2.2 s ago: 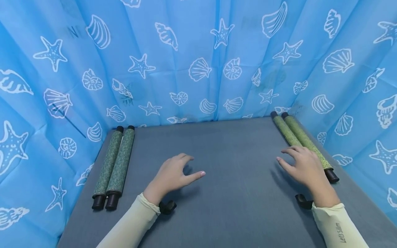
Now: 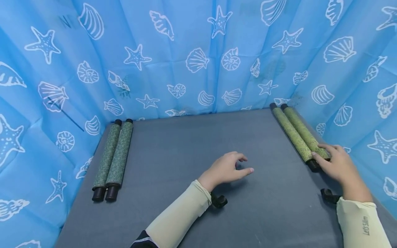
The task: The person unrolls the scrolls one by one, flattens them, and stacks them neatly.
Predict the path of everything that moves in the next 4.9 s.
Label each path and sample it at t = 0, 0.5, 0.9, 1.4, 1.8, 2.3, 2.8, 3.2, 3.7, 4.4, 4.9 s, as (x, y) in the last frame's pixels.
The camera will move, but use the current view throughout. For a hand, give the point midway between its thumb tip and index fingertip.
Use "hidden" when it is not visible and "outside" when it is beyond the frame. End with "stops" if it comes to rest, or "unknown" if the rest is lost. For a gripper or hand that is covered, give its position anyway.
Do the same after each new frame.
left hand: (254, 166) (259, 166) (265, 164) (270, 163) (278, 164) (286, 164) (295, 162) (299, 160) (306, 158) (309, 151) (306, 150)

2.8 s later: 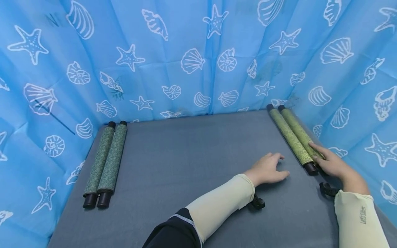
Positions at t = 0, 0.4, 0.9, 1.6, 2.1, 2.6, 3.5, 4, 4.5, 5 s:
yellow-green patterned scroll: (297, 136) (297, 136) (297, 136) (294, 136) (293, 138) (292, 140) (281, 141) (264, 143) (252, 138) (229, 143)
left hand: (292, 165) (296, 164) (303, 161) (306, 154) (304, 153) (299, 154) (284, 150) (271, 155) (254, 149) (233, 154)
right hand: (315, 147) (315, 147) (315, 148) (313, 147) (310, 151) (305, 151) (289, 151) (274, 150) (261, 147) (239, 151)

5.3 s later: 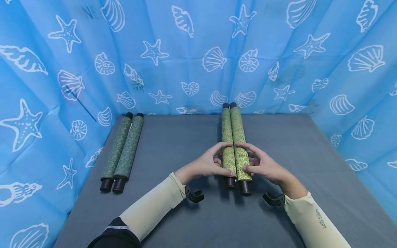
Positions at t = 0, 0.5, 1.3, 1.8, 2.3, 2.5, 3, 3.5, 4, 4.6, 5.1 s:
yellow-green patterned scroll: (234, 145) (219, 147) (206, 151) (205, 154) (206, 154) (206, 154) (205, 155) stops
left hand: (237, 157) (223, 161) (210, 163) (209, 164) (209, 162) (208, 164) (205, 166) (205, 168) (200, 169) (200, 167) (193, 166)
right hand: (243, 155) (228, 159) (214, 162) (212, 164) (212, 164) (211, 163) (214, 165) (214, 173) (218, 172) (221, 167) (220, 167)

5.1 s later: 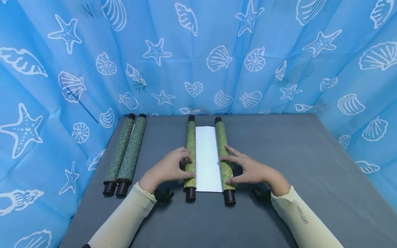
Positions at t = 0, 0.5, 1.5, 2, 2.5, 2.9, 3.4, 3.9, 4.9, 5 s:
left hand: (198, 169) (198, 168) (194, 167) (192, 166) (191, 166) stops
right hand: (225, 170) (226, 173) (234, 167) (237, 167) (239, 165) (242, 165) (240, 170) (240, 174) (245, 172) (245, 171)

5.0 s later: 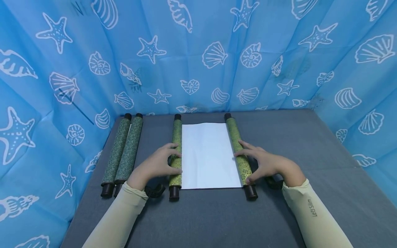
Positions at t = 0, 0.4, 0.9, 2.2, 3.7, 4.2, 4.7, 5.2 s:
left hand: (186, 164) (185, 164) (185, 164) (184, 166) (181, 162) (180, 161) stops
right hand: (243, 168) (243, 167) (243, 166) (247, 161) (250, 158) (251, 157) (251, 160) (255, 158)

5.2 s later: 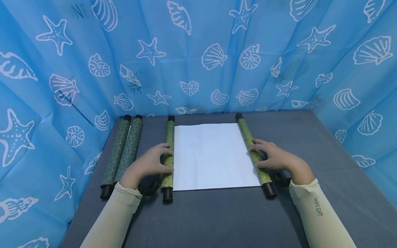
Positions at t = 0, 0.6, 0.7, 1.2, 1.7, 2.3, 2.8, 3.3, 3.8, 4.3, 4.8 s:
left hand: (178, 161) (176, 162) (175, 162) (173, 161) (172, 160) (170, 162) (171, 161) (167, 160) (165, 161) (164, 160) (160, 158)
right hand: (254, 159) (256, 155) (258, 154) (262, 154) (260, 156) (263, 157) (263, 158) (267, 157) stops

